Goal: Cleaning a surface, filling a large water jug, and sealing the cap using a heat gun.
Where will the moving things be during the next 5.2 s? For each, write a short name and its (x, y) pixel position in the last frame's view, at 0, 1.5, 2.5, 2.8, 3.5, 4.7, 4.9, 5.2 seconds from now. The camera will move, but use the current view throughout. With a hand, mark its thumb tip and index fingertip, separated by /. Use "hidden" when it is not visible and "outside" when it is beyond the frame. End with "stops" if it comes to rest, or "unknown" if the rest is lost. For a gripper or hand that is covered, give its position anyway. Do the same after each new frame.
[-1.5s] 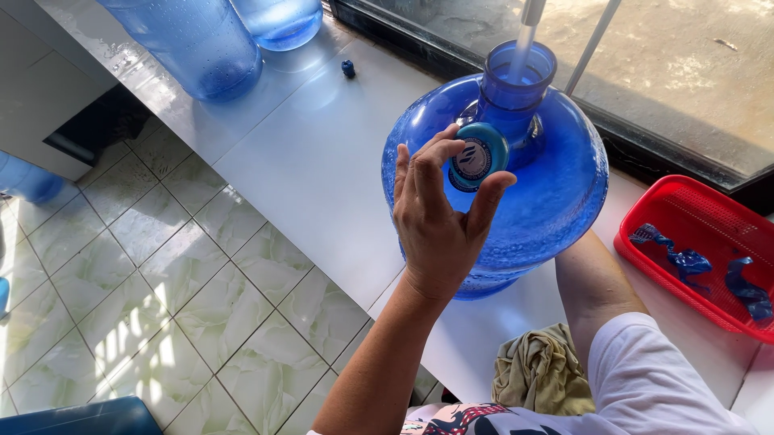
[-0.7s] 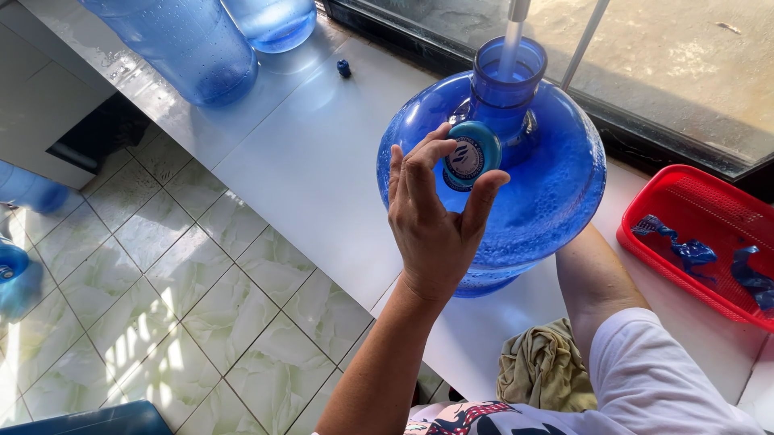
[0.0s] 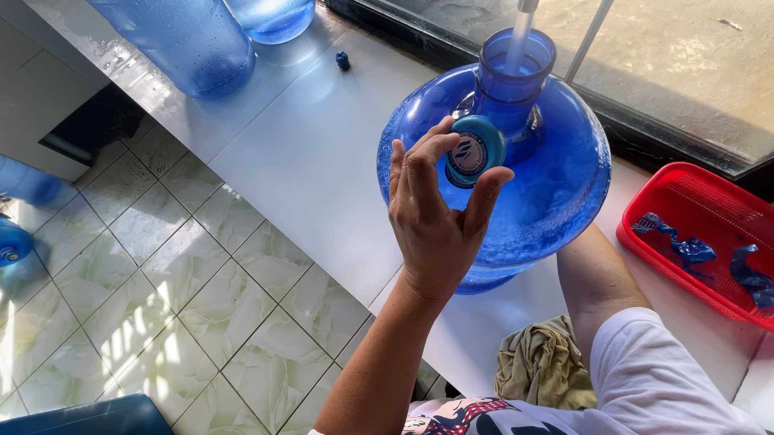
dark blue water jug: (501, 179) (503, 191) (505, 190) (503, 188) (501, 202) (493, 213) stops
left hand: (511, 173)/(452, 146) (507, 176)/(450, 143) (508, 176)/(452, 141) (506, 173)/(449, 139) (506, 170)/(450, 135) (501, 178)/(446, 143) (494, 173)/(439, 140) (502, 178)/(443, 144)
right hand: (559, 124)/(536, 101) (552, 129)/(533, 105) (553, 127)/(531, 103) (548, 128)/(530, 101) (533, 133)/(529, 103) unknown

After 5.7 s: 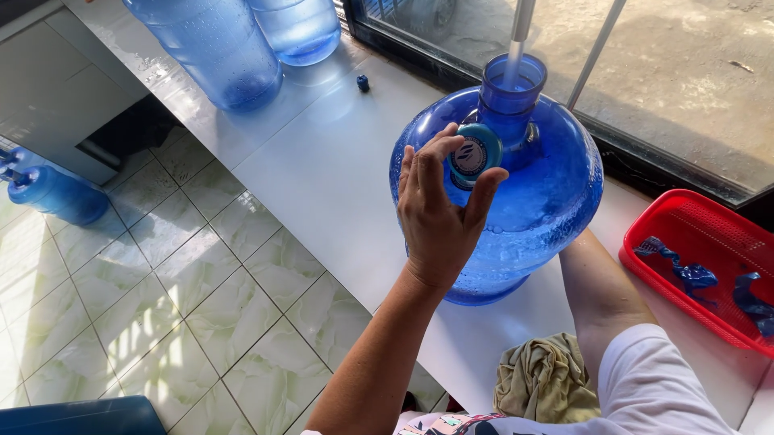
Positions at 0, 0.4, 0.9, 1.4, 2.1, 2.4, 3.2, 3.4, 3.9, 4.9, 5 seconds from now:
teal jug cap with sticker: (475, 151) (473, 151) (467, 154) (468, 156) (471, 153) (470, 151) (468, 154) (470, 155) (472, 150) (460, 155) (463, 156)

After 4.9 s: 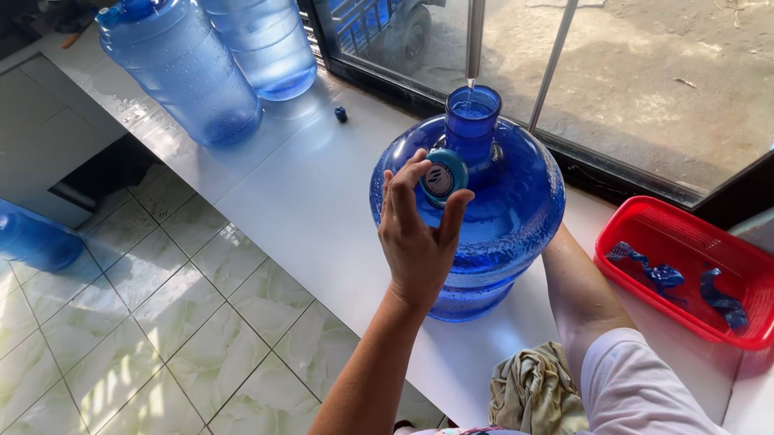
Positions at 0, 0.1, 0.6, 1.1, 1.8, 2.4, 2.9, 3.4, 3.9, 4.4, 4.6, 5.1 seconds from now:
dark blue water jug: (468, 215) (470, 216) (464, 211) (464, 215) (465, 208) (464, 228) (422, 219) (449, 228) (446, 229) (426, 251) (420, 257) (404, 274)
teal jug cap with sticker: (443, 175) (445, 176) (439, 171) (439, 171) (443, 159) (447, 176) (459, 204) (540, 197) (542, 179) (503, 162) (499, 143) (426, 146)
left hand: (470, 190)/(426, 166) (471, 190)/(427, 165) (466, 189)/(423, 163) (467, 186)/(423, 161) (471, 174)/(429, 149) (473, 191)/(427, 158) (467, 238)/(440, 152) (428, 148)/(443, 121) (405, 163)/(409, 129) (365, 224)/(346, 180) (359, 247)/(334, 196) (341, 196)/(338, 146)

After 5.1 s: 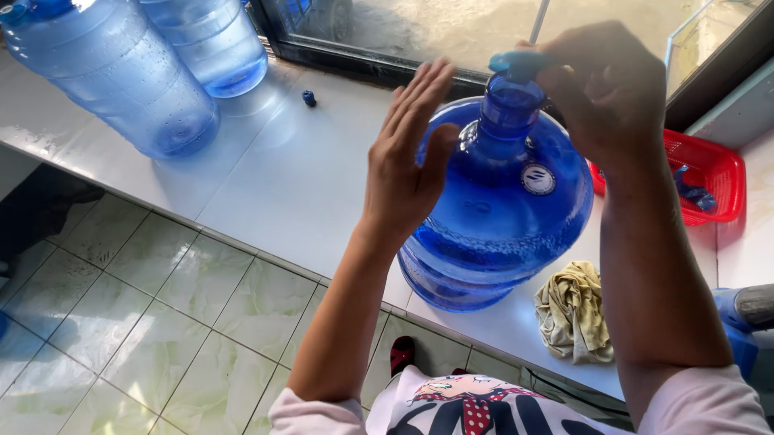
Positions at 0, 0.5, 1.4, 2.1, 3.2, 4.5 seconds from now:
dark blue water jug: (491, 203) (491, 214) (491, 214) (452, 194) (354, 86) (354, 86)
teal jug cap with sticker: (518, 63) (490, 120) (534, 104) (445, 97) outside outside
light blue water jug: (118, 75) (118, 75) (118, 75) (118, 75) (118, 75) (261, 219)
left hand: (454, 123)/(439, 76) (482, 148)/(482, 106) (511, 200)/(503, 145) (377, 236)/(350, 170) (163, 115)/(117, 73) (189, 239)/(120, 221)
right hand: (543, 72)/(556, 55) (491, 147)/(509, 112) (575, 200)/(585, 132) (533, 234)/(545, 178) (188, 155)/(214, 103) (282, 240)/(320, 162)

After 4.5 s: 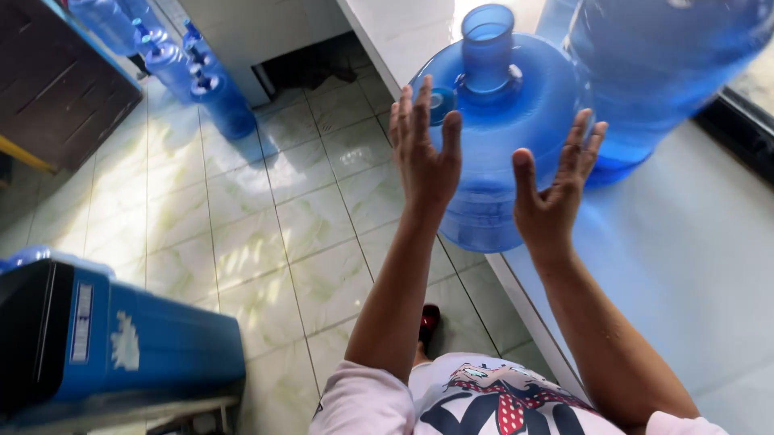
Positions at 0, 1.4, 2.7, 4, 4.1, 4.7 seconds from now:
light blue water jug: (498, 133) (758, 225) outside (733, 199) stops
left hand: (457, 113)/(424, 78) outside outside outside unknown
right hand: (516, 151)/(588, 108) outside outside outside unknown

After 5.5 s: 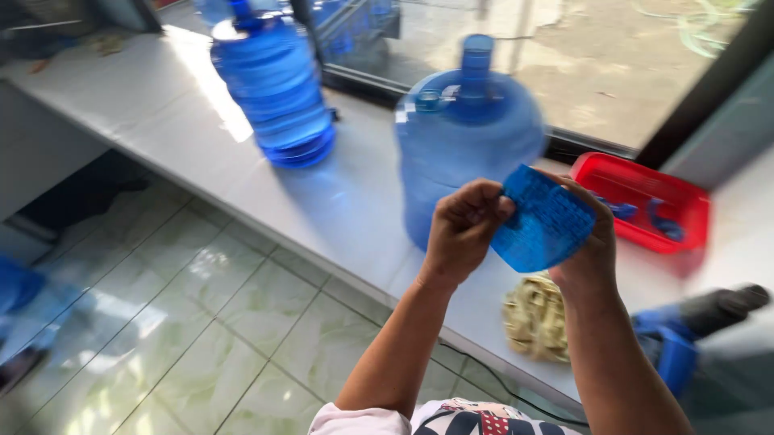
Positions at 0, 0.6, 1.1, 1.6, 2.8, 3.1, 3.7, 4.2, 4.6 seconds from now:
dark blue water jug: (273, 85) (273, 85) (273, 85) (273, 85) (273, 85) (273, 85) (273, 85) (314, 88) (309, 113)
blue plastic shrink seal: (541, 220) (221, 197) (249, 161) (243, 27) outside outside outside outside (320, 9)
left hand: (503, 201)/(505, 204) (213, 186)/(210, 178) (232, 139)/(235, 138) (226, 21)/(240, 4) outside outside (282, 0)/outside (285, 29)/(298, 20) (275, 46)/(285, 30)
right hand: (555, 202)/(545, 192) (227, 173)/(223, 170) (263, 131)/(252, 131) outside outside outside (293, 3)/outside (349, 29)/(365, 19) (342, 65)/(366, 55)

